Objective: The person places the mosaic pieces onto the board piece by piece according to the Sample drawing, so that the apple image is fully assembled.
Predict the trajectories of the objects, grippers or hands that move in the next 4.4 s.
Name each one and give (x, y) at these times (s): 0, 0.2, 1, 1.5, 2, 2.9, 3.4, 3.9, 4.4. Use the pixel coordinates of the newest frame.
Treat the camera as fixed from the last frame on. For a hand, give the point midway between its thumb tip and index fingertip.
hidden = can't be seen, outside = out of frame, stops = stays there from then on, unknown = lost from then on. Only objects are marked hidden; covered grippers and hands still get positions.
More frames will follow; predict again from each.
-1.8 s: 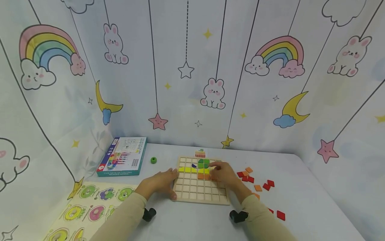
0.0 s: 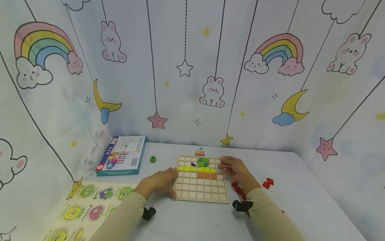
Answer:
orange square tile: (220, 163) (205, 166) (196, 168) (194, 173) stops
orange square tile: (257, 186) (257, 186) (257, 186) (257, 186) (257, 186) (257, 186) (257, 187) (258, 185) (249, 167)
right hand: (223, 158) (208, 162) (197, 167) (195, 174) (195, 175) (259, 168) (260, 182) (262, 186) (252, 166)

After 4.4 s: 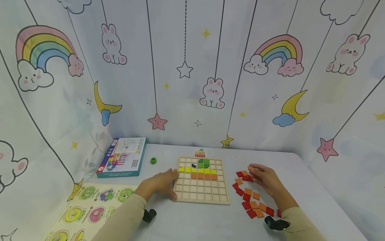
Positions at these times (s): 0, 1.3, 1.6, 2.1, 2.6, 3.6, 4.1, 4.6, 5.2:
orange square tile: (250, 168) (188, 175) stops
orange square tile: (245, 173) (245, 173) (245, 173) (245, 173) (245, 173) (247, 163) (214, 160) (182, 175) (182, 175)
right hand: (253, 166) (189, 177) (188, 176) (196, 172) (244, 168) (250, 161) (217, 160) (185, 174) (204, 168)

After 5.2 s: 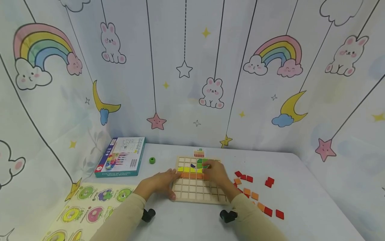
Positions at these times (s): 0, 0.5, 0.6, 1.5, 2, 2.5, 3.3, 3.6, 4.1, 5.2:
orange square tile: (238, 181) (238, 181) (238, 181) (240, 176) (232, 166) (216, 181) (214, 183) stops
orange square tile: (254, 196) (254, 196) (254, 196) (254, 196) (254, 196) (254, 196) (254, 196) (254, 196) (255, 195) (238, 173)
right hand: (203, 168) (244, 172) (243, 176) (241, 175) (235, 165) (217, 181) (244, 171) (262, 182) (257, 195) (241, 171)

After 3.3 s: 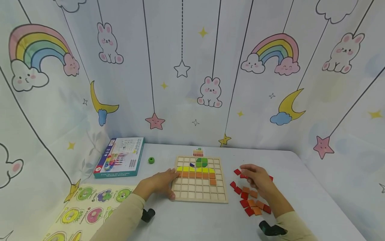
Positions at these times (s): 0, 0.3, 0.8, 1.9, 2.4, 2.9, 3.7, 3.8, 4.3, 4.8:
orange square tile: (253, 194) (253, 194) (254, 194) (237, 172) (213, 176) (206, 181) stops
orange square tile: (245, 190) (245, 190) (245, 190) (245, 190) (245, 190) (245, 190) (245, 190) (245, 190) (246, 189) (247, 175)
right hand: (242, 170) (261, 181) (256, 193) (240, 170) (214, 177) (207, 182) (251, 175) (253, 178) (249, 190) (249, 174)

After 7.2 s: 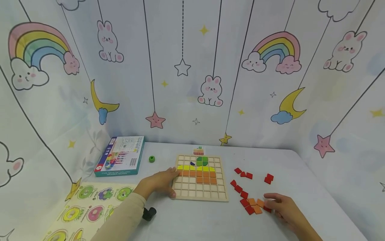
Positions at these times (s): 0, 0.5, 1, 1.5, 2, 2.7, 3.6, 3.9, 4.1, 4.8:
orange square tile: (260, 203) (261, 203) (247, 174) (201, 176) (193, 179) stops
orange square tile: (257, 209) (257, 209) (257, 209) (257, 209) (257, 209) (257, 209) (261, 209) (253, 187) (238, 174) (187, 179)
right hand: (264, 200) (263, 204) (249, 173) (202, 175) (194, 179) (262, 195) (261, 209) (254, 184) (239, 173) (187, 180)

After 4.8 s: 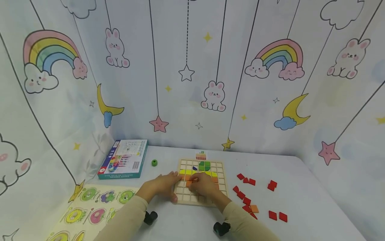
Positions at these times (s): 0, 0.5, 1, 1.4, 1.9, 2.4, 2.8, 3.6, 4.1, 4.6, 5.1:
orange square tile: (254, 209) (254, 209) (254, 209) (254, 208) (253, 184) (229, 170) (200, 169) (181, 182) stops
right hand: (189, 184) (206, 174) (256, 195) (256, 209) (254, 180) (229, 168) (201, 169) (182, 183) (241, 161) (282, 175) (279, 182)

